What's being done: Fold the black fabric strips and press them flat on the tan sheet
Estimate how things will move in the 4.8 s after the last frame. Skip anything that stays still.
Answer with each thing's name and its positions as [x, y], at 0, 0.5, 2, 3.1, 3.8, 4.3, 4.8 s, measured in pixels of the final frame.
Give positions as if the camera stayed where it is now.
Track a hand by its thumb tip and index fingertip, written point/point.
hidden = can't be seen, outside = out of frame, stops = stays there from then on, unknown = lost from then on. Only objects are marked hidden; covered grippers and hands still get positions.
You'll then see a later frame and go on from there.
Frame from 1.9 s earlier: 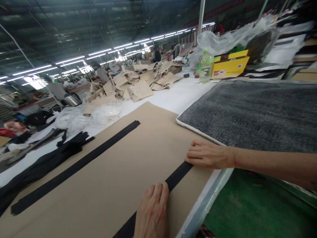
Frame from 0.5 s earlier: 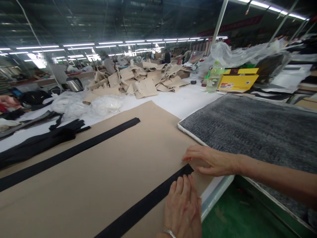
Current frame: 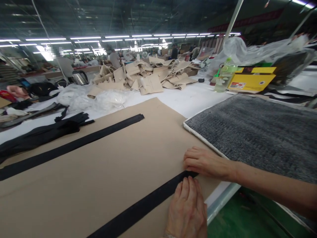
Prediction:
long black fabric strip: [131, 216] [130, 217] [139, 212] [144, 207] [146, 205] [144, 208] [137, 216]
left hand: [207, 199]/[203, 182] [208, 201]/[203, 182] [169, 196]/[182, 178] [174, 196]/[186, 177] [180, 193]/[191, 178] [182, 193]/[190, 176] [181, 195]/[188, 177]
right hand: [192, 169]/[195, 172] [195, 177]/[190, 170] [199, 168]/[196, 170] [205, 170]/[196, 168] [210, 169]/[197, 165] [215, 182]/[193, 171] [213, 181]/[192, 169]

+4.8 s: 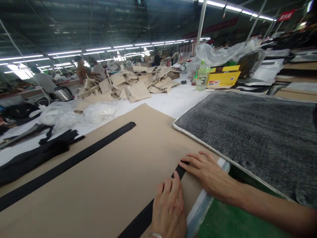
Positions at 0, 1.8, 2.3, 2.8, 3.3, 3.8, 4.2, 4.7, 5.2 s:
long black fabric strip: [139, 223] outside outside [66, 170] [64, 165] [137, 130] stops
left hand: [180, 194]/[184, 176] outside outside outside outside unknown

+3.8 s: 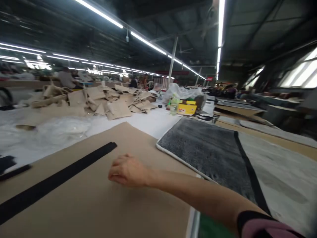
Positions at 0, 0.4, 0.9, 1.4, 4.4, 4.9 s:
long black fabric strip: [246, 162] [246, 162] [246, 162] [247, 162] outside outside
right hand: [118, 179]/[120, 179] [291, 204]/[277, 201] [295, 215]/[279, 210] [295, 209]/[290, 217] unknown

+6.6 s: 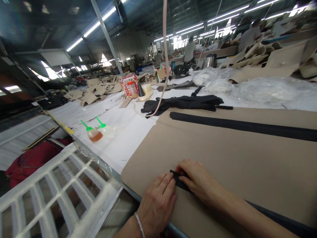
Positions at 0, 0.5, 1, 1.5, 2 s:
long black fabric strip: [263, 212] [261, 210] [257, 209] [255, 208] [253, 208]

